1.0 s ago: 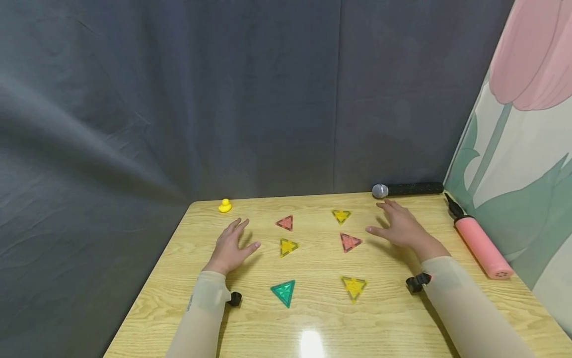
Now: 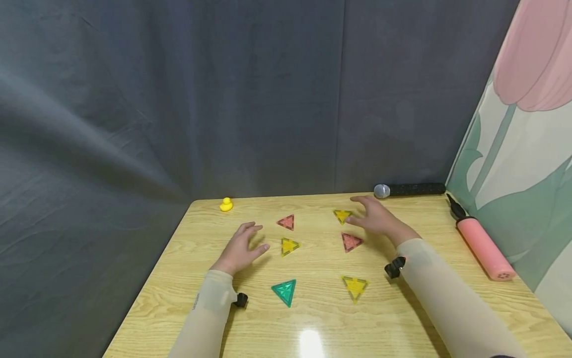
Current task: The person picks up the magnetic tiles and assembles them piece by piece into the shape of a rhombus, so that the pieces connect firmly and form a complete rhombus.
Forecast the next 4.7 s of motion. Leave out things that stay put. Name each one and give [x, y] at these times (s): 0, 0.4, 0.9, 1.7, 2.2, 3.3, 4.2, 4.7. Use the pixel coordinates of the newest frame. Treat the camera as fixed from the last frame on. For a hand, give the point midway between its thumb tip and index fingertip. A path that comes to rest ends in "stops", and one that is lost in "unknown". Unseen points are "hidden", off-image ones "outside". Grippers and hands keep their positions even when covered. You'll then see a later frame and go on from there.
yellow triangular magnetic tile: [288, 246] [288, 246] [288, 246] [284, 244] [273, 242] [266, 240] stops
left hand: [271, 235] [279, 240] [290, 249] [288, 252] [279, 248] [270, 244] stops
right hand: [355, 209] [346, 209] [335, 213] [319, 217] [310, 219] [298, 220] stops

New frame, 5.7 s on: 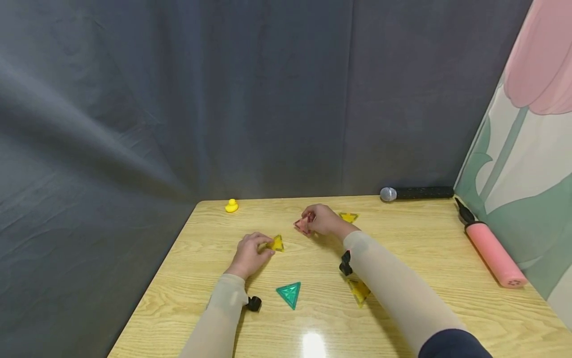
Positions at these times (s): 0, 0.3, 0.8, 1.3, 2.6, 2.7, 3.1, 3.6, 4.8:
yellow triangular magnetic tile: [277, 244] [279, 244] [286, 246] [291, 246] [297, 247] stops
left hand: [281, 247] [284, 247] [288, 247] [293, 247] [300, 250] stops
right hand: [309, 222] [310, 220] [313, 218] [317, 222] [315, 229] [315, 229] [314, 231] [312, 233] [312, 245]

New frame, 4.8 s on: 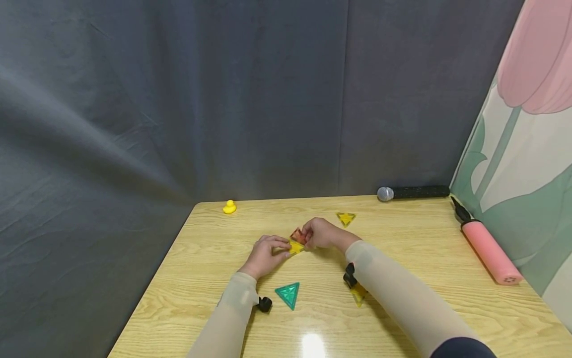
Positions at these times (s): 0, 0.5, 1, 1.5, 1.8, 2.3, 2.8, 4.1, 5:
left hand: [297, 250] [297, 250] [297, 250] [298, 250] [297, 250] [294, 252] [293, 255] [304, 288] [305, 295]

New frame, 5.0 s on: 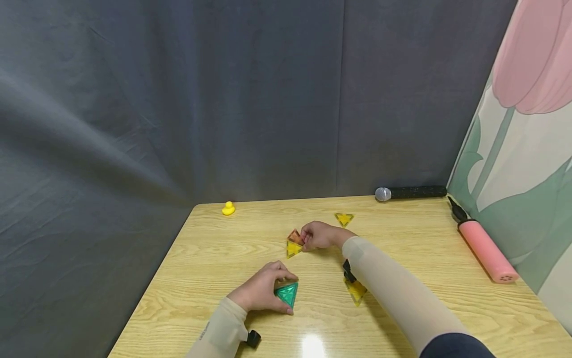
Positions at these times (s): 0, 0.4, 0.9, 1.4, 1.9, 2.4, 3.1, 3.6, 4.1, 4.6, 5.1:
green triangular magnetic tile: [288, 293] [288, 291] [287, 288] [287, 286] [286, 283] [287, 274] [284, 273] [284, 270] [280, 259] [276, 249] [277, 246]
left hand: [303, 296] [303, 294] [302, 291] [301, 290] [299, 285] [294, 273] [291, 266] [291, 266] [285, 255] [280, 251] [281, 248]

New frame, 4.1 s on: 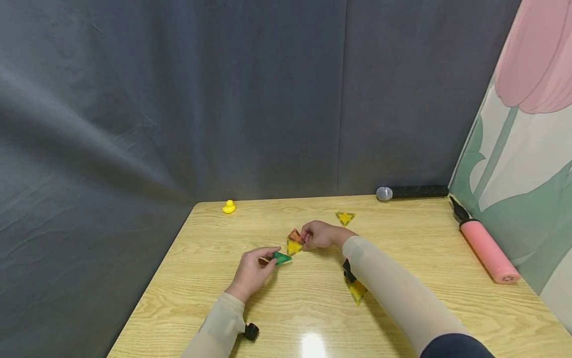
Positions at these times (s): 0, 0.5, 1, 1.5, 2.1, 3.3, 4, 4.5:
green triangular magnetic tile: [281, 258] [277, 248] [277, 245] [276, 243] [278, 242] [282, 241] stops
left hand: [285, 254] [281, 250] [282, 247] [281, 245] [283, 244] [287, 242] stops

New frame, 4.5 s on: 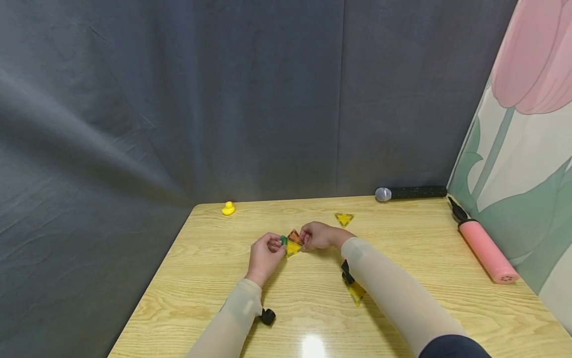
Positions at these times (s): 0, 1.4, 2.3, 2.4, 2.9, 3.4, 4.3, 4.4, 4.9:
right hand: [309, 247] [309, 247] [308, 247] [308, 247] [308, 248] [309, 247] [319, 243] [322, 243] [334, 245]

